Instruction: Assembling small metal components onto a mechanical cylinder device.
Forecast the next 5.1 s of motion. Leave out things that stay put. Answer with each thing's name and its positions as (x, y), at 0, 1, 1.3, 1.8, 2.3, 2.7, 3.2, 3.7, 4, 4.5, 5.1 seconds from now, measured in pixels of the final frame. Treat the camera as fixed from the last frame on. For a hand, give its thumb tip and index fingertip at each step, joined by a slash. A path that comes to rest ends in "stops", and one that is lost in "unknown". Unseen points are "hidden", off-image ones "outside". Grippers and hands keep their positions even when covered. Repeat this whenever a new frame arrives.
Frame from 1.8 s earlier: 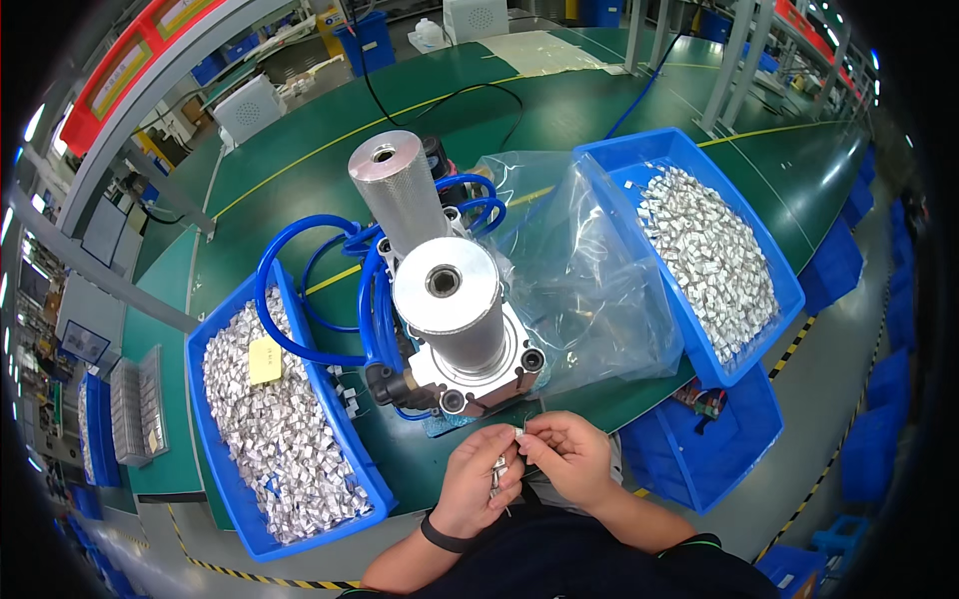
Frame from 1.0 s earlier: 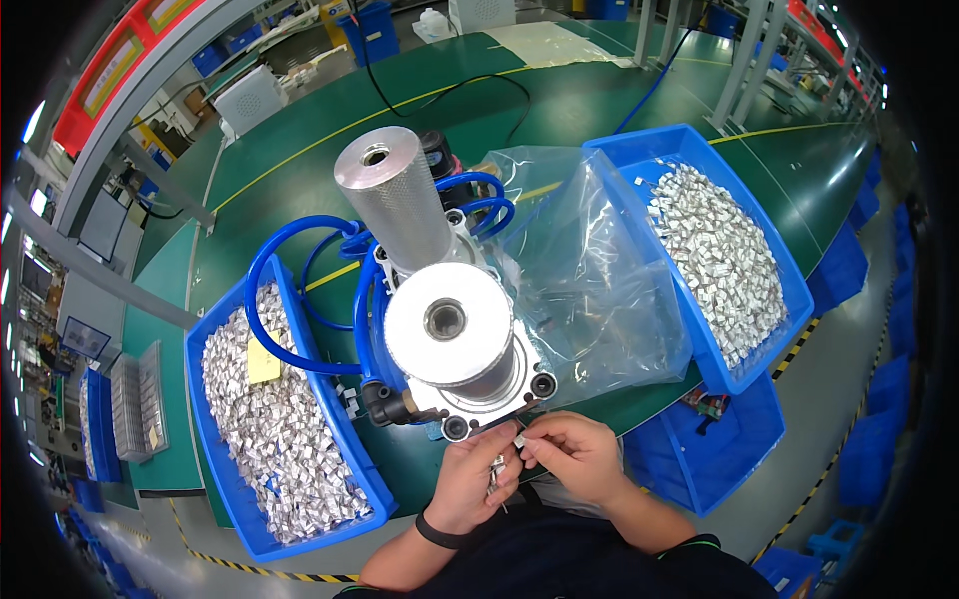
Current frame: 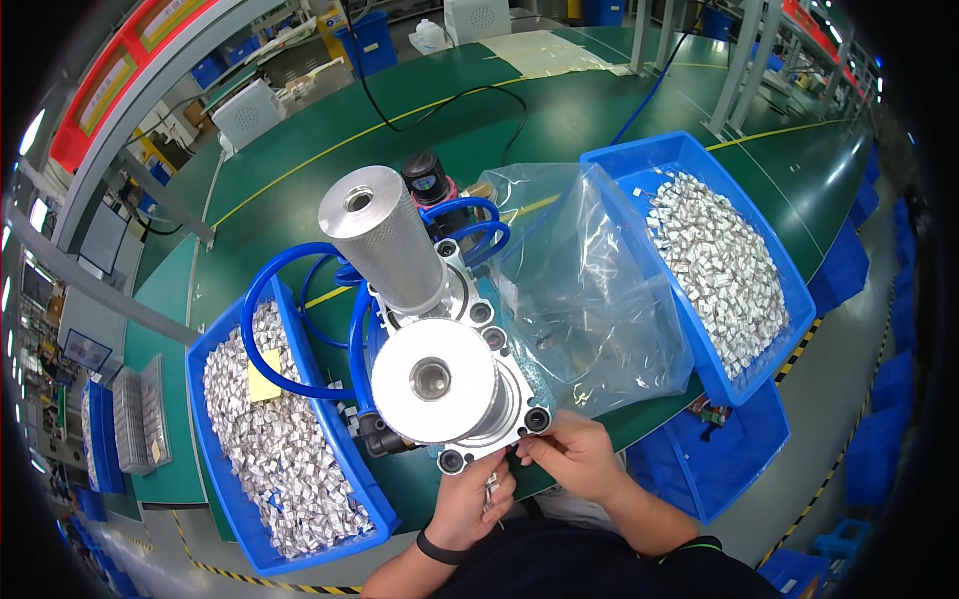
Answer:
small silver metal component: (518, 455) (518, 456) (599, 451) hidden hidden hidden hidden hidden hidden hidden hidden
left hand: (494, 445)/(508, 453) (487, 452)/(508, 440) (491, 454)/(515, 440) (513, 459)/(532, 458) (509, 452)/(521, 455) (499, 450)/(514, 452) (496, 447)/(512, 450) (493, 447)/(508, 454) (484, 444)/(511, 448) (484, 436)/(517, 445) (491, 437)/(516, 448)
right hand: (526, 443)/(523, 436) (533, 460)/(527, 450) (617, 452)/(619, 439) (529, 457)/(528, 441) (531, 466)/(533, 450) (530, 448)/(526, 437) (528, 441)/(524, 430) (528, 440)/(524, 429) (536, 462)/(535, 450) (507, 490)/(509, 463) (537, 467)/(525, 454)

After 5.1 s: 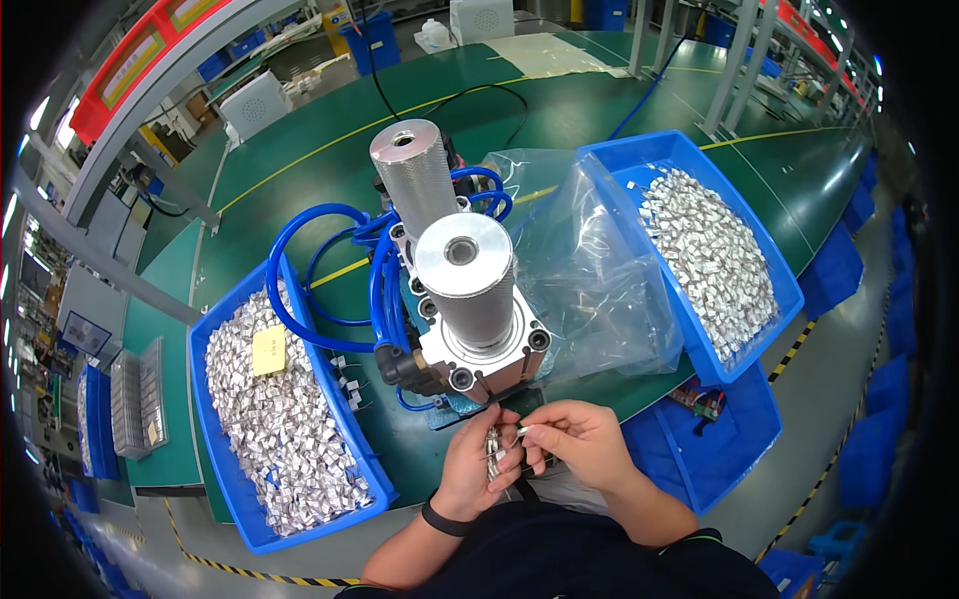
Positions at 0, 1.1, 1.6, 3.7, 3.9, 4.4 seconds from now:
right hand: (534, 437)/(522, 424) (527, 416)/(524, 404) stops

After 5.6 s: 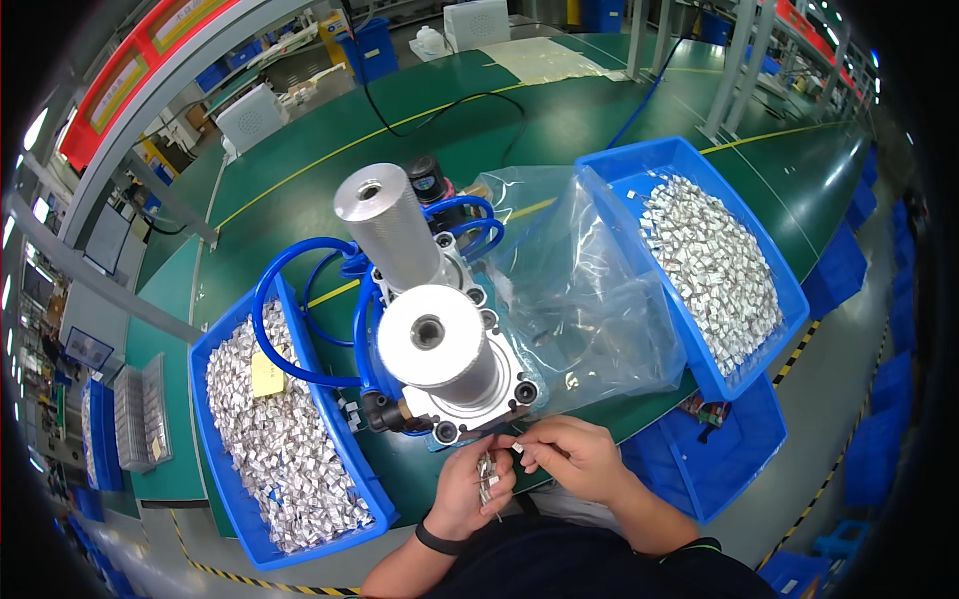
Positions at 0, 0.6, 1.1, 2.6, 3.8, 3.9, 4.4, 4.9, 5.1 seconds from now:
bunch of small metal components: (485, 476) (488, 472) (489, 473) (482, 481) (479, 477) (479, 479) (474, 495) (501, 490) (493, 492)
small silver metal component: hidden hidden (520, 446) (526, 427) hidden hidden hidden hidden hidden
small silver metal component: hidden hidden hidden (512, 435) (512, 435) (512, 435) (511, 454) (529, 450) (527, 439)
left hand: (481, 436)/(509, 445) (482, 431)/(517, 438) (483, 429)/(518, 439) (480, 444)/(498, 444) (473, 438)/(493, 440) (473, 442)/(492, 445) (478, 450)/(490, 449) (513, 453)/(520, 461) (501, 446)/(514, 449)
right hand: (533, 447)/(521, 439) (565, 451)/(562, 428) (527, 444)/(523, 438) (527, 422)/(528, 424) (571, 460)/(582, 450) (525, 458)/(536, 447) (523, 457)/(530, 453) (534, 454)/(536, 454) (533, 441)/(536, 445)

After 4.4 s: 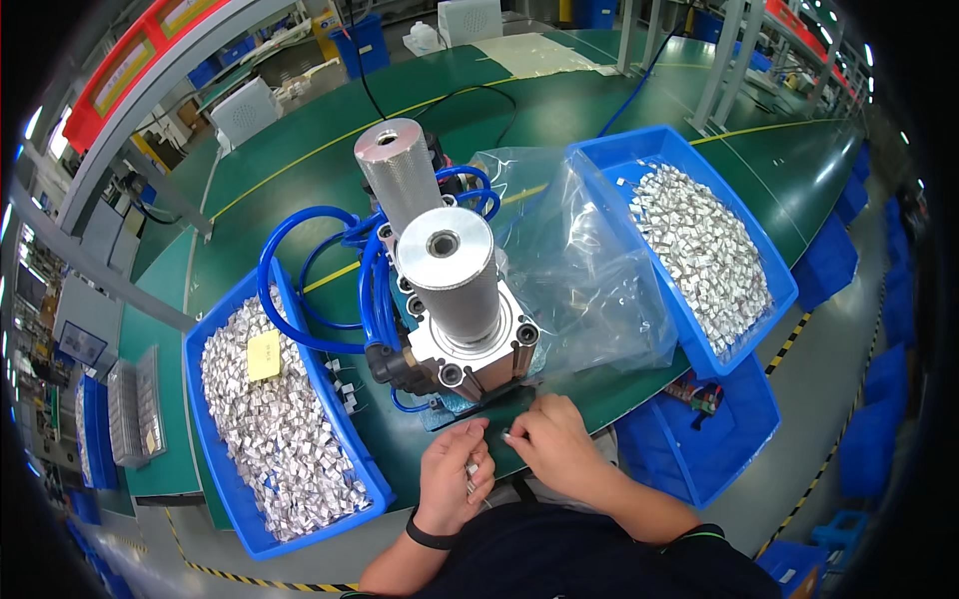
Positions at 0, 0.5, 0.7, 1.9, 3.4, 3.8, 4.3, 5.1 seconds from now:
bunch of small metal components: (470, 475) (498, 468) (490, 471) (487, 469) (490, 473) (482, 467) (482, 462) (487, 462)
small silver metal component: (506, 431) (524, 426) (521, 416) (519, 402) hidden hidden hidden hidden
small silver metal component: hidden hidden hidden hidden (514, 425) (503, 410) (502, 408) hidden
left hand: (473, 429)/(485, 428) (508, 430)/(515, 439) (496, 424)/(509, 428) (493, 432)/(501, 423) (495, 428)/(512, 423) (484, 425)/(499, 422) (482, 423)/(498, 423) (478, 416)/(514, 417)
right hand: (517, 436)/(525, 431) (529, 431)/(530, 432) (528, 418)/(530, 422) (525, 400)/(527, 407) (518, 425)/(519, 429) (512, 404)/(510, 404) (511, 402)/(507, 400) (525, 449)/(529, 435)

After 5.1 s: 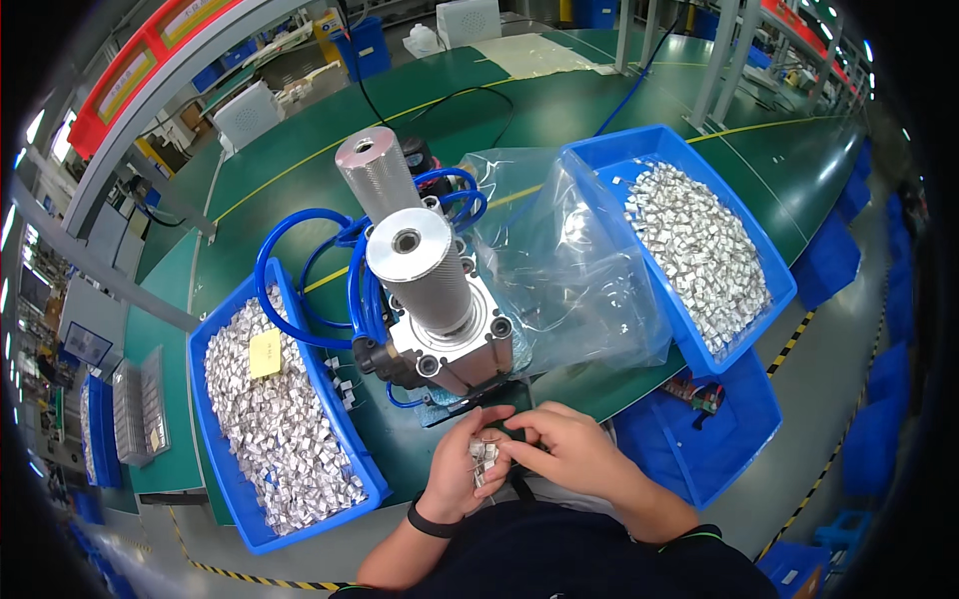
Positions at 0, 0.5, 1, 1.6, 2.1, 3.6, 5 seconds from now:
small silver metal component: hidden (504, 427) (523, 439) (511, 400) (510, 398) hidden hidden
left hand: (473, 412)/(510, 414) (492, 427)/(503, 432) (509, 429)/(515, 436) (482, 413)/(497, 409) (474, 414)/(493, 411) (492, 413)/(527, 413) (483, 418)/(496, 414)
right hand: (518, 445)/(523, 432) (509, 433)/(514, 424) (513, 422)/(518, 419) (519, 400)/(518, 403) (516, 394)/(515, 394) (507, 456)/(508, 444) (510, 403)/(511, 407)

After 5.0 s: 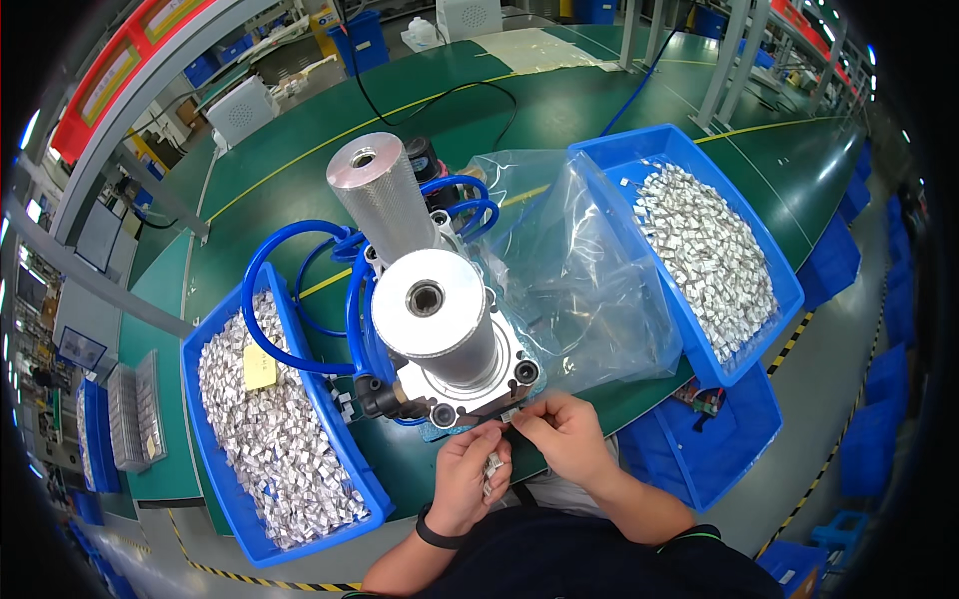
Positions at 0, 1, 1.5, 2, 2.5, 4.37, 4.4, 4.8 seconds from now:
small silver metal component: hidden hidden hidden hidden (526, 428) (532, 447) (543, 454) hidden
left hand: (489, 432)/(502, 427) (477, 428)/(500, 429) (483, 427)/(520, 428) (488, 429)/(523, 427) (504, 432)/(527, 427) (482, 430)/(502, 433) (477, 430)/(499, 433) (489, 426)/(513, 425)
right hand: (517, 417)/(518, 420) (525, 427)/(527, 431) (532, 471)/(534, 446) (519, 472)/(519, 452) (526, 434)/(530, 432) (548, 438)/(551, 443) (562, 439)/(566, 442) (522, 474)/(524, 448)

